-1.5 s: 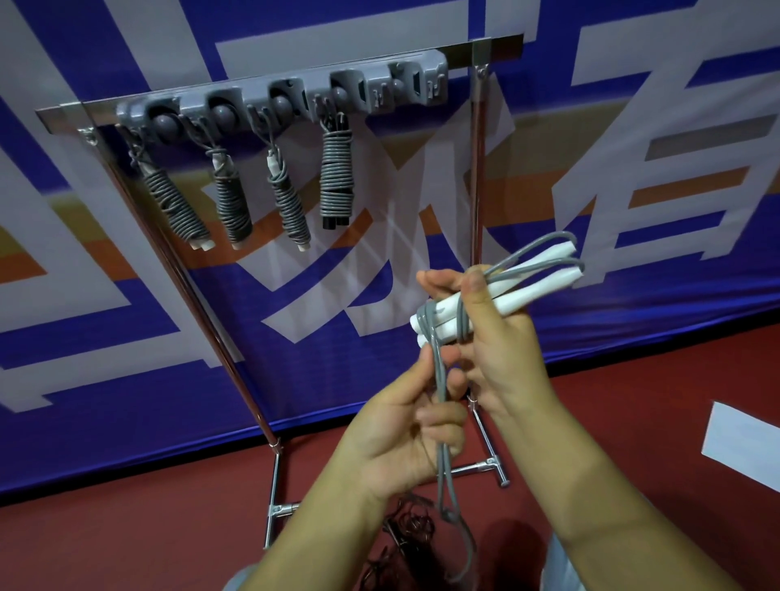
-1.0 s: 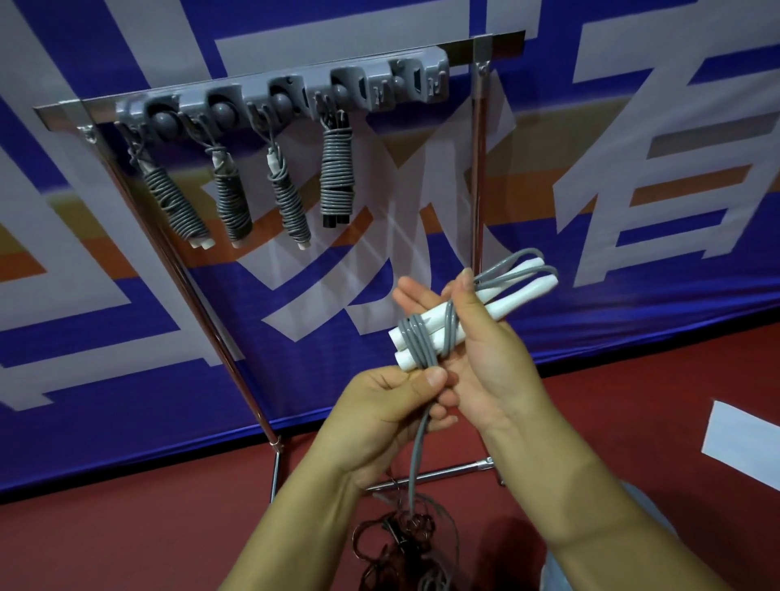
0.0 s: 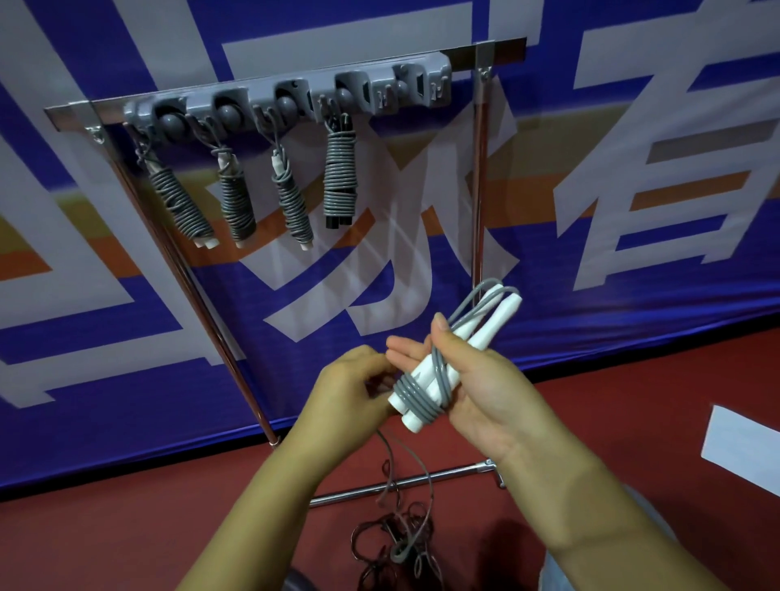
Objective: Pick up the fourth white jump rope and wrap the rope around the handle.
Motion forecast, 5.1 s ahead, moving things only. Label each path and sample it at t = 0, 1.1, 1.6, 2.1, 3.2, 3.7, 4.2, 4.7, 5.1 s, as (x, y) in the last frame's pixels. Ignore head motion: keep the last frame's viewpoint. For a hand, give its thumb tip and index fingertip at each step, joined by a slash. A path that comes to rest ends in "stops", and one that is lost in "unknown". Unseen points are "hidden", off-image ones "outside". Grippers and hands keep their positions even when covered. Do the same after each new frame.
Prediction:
white-handled jump rope with gray cord: (453, 356) (470, 343) (471, 332) (473, 320) (440, 347) (434, 356) (439, 373) (446, 348) (445, 349)
left hand: (407, 388)/(409, 376) (408, 362)/(409, 397) unknown

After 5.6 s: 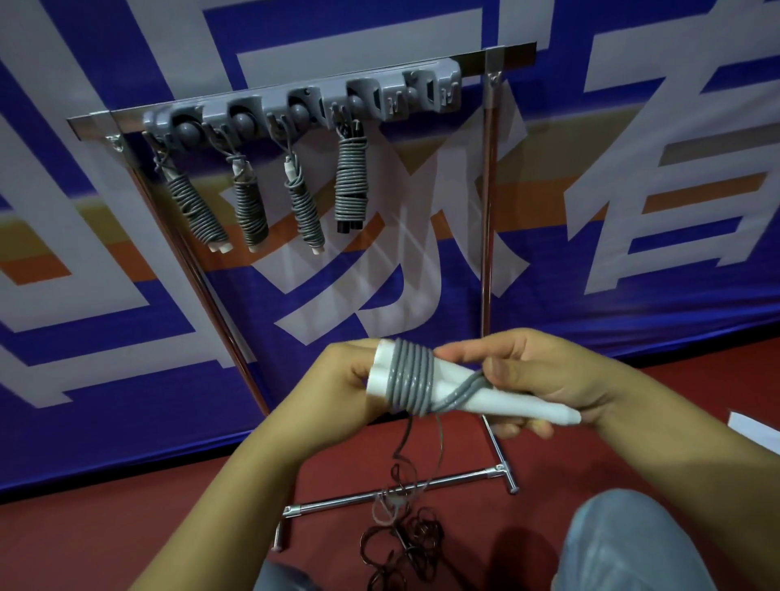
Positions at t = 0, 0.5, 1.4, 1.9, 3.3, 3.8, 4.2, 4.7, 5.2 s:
white-handled jump rope with gray cord: (461, 389) (472, 435) (468, 375) (467, 354) (482, 332) (484, 421) (490, 440) (473, 384) (484, 327)
left hand: (433, 398)/(441, 369) (416, 374)/(408, 370) (445, 407)/(420, 404) (440, 349)/(478, 386) (429, 382)/(439, 361) (444, 382)/(449, 398) (450, 377)/(448, 379) (453, 365)/(435, 374) (455, 381)/(444, 391)
right hand: (489, 361)/(418, 357) (465, 417)/(433, 414) (469, 366)/(447, 327) (469, 352)/(453, 311) (513, 321)/(477, 316) (496, 394)/(458, 392) (478, 423)/(462, 421) (466, 377)/(486, 367) (482, 324)/(472, 295)

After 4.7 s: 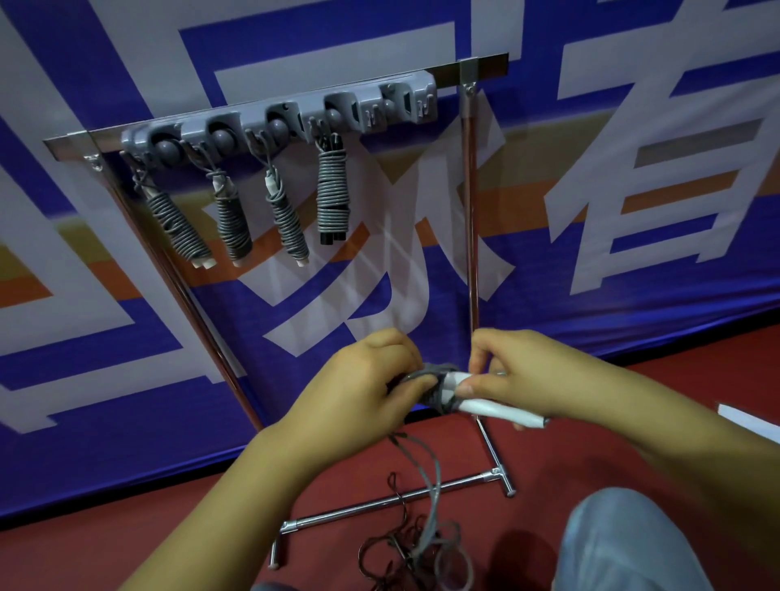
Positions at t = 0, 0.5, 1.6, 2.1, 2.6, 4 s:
white-handled jump rope with gray cord: (456, 391) (465, 334) (466, 325) (444, 322) (442, 349) (475, 308)
left hand: (434, 373)/(418, 383) (438, 389)/(428, 399) (424, 357)/(439, 368) (420, 352)/(437, 333) (447, 387)/(459, 331) (452, 349)/(455, 329)
right hand: (449, 384)/(469, 373) (463, 331)/(452, 302) (476, 314)/(457, 285) (474, 322)/(448, 306) (468, 337)/(427, 349) (496, 317)/(490, 288)

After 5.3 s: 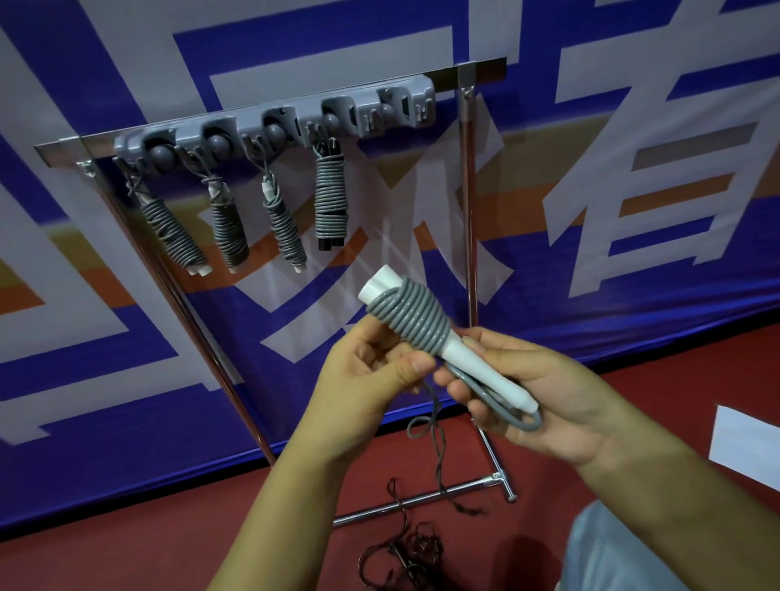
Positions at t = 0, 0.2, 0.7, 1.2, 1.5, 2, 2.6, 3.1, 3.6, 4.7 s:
white-handled jump rope with gray cord: (441, 340) (440, 342) (442, 334) (461, 327) (464, 331) (458, 337) (442, 352) (448, 351) (449, 341) (461, 345)
left hand: (437, 361)/(435, 323) (442, 367)/(435, 327) (454, 348)/(421, 327) (450, 378)/(440, 345) (433, 347)/(447, 371) (443, 360)/(437, 366) (444, 368)/(417, 324) (458, 366)/(420, 320) (461, 351)/(407, 302) (452, 359)/(468, 385)
right hand: (463, 345)/(433, 347) (462, 328)/(450, 351) (449, 370)/(452, 306) (473, 337)/(478, 291) (488, 332)/(479, 305) (488, 336)/(461, 318) (460, 346)/(432, 350) (466, 343)/(484, 352) (464, 367)/(460, 329) (483, 362)/(477, 342)

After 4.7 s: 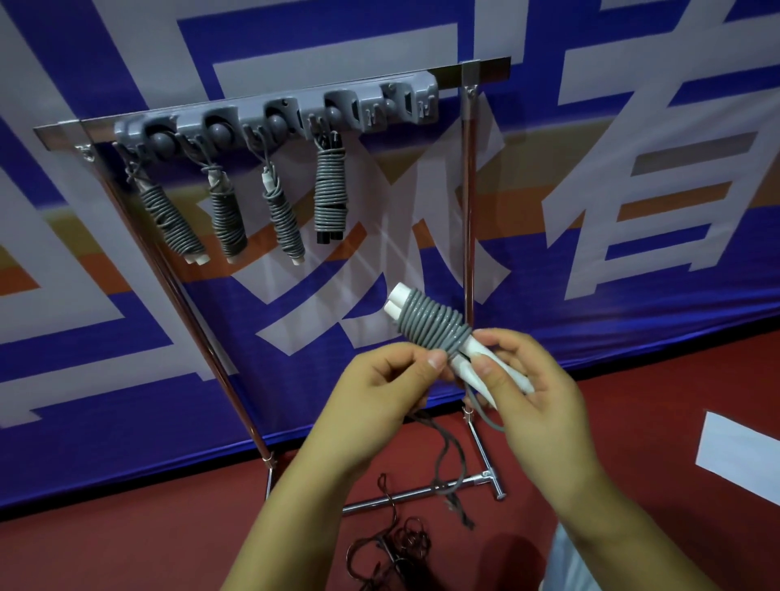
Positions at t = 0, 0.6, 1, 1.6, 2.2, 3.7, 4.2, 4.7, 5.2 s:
white-handled jump rope with gray cord: (453, 340) (456, 325) (444, 335) (429, 339) (429, 345) (424, 330) (418, 327) (437, 332) (448, 333)
left hand: (444, 354)/(460, 380) (429, 357)/(443, 369) (443, 363)/(442, 309) (444, 357)/(411, 313) (442, 361)/(412, 328) (435, 357)/(431, 323) (430, 341)/(405, 309) (451, 357)/(434, 325) (446, 383)/(446, 401)
right hand: (475, 357)/(469, 338) (486, 336)/(466, 316) (472, 345)/(449, 340) (404, 408)/(426, 352) (453, 377)/(441, 327) (466, 341)/(442, 334) (444, 365)/(443, 325) (461, 360)/(446, 342) (465, 350)/(454, 346)

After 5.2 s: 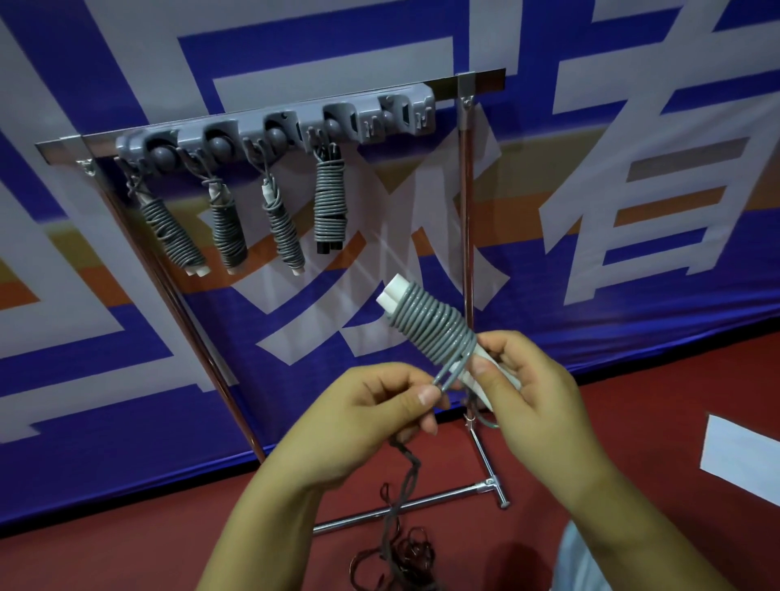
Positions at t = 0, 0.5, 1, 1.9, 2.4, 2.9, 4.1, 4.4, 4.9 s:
white-handled jump rope with gray cord: (450, 342) (447, 338) (436, 339) (426, 348) (445, 341) (434, 346) (430, 342) (414, 357) (404, 350)
left hand: (449, 393)/(449, 411) (449, 371)/(460, 392) (456, 383)/(445, 345) (469, 361)/(410, 326) (446, 371)/(447, 350) (433, 357)/(476, 406) (440, 388)/(431, 371) (444, 403)/(450, 342) (454, 371)/(433, 363)
right hand: (467, 359)/(456, 355) (477, 352)/(456, 348) (464, 358)/(434, 365) (443, 387)/(445, 360) (461, 366)/(466, 341) (456, 368)/(456, 350) (473, 349)/(452, 339) (459, 364)/(435, 363) (436, 382)/(435, 335)

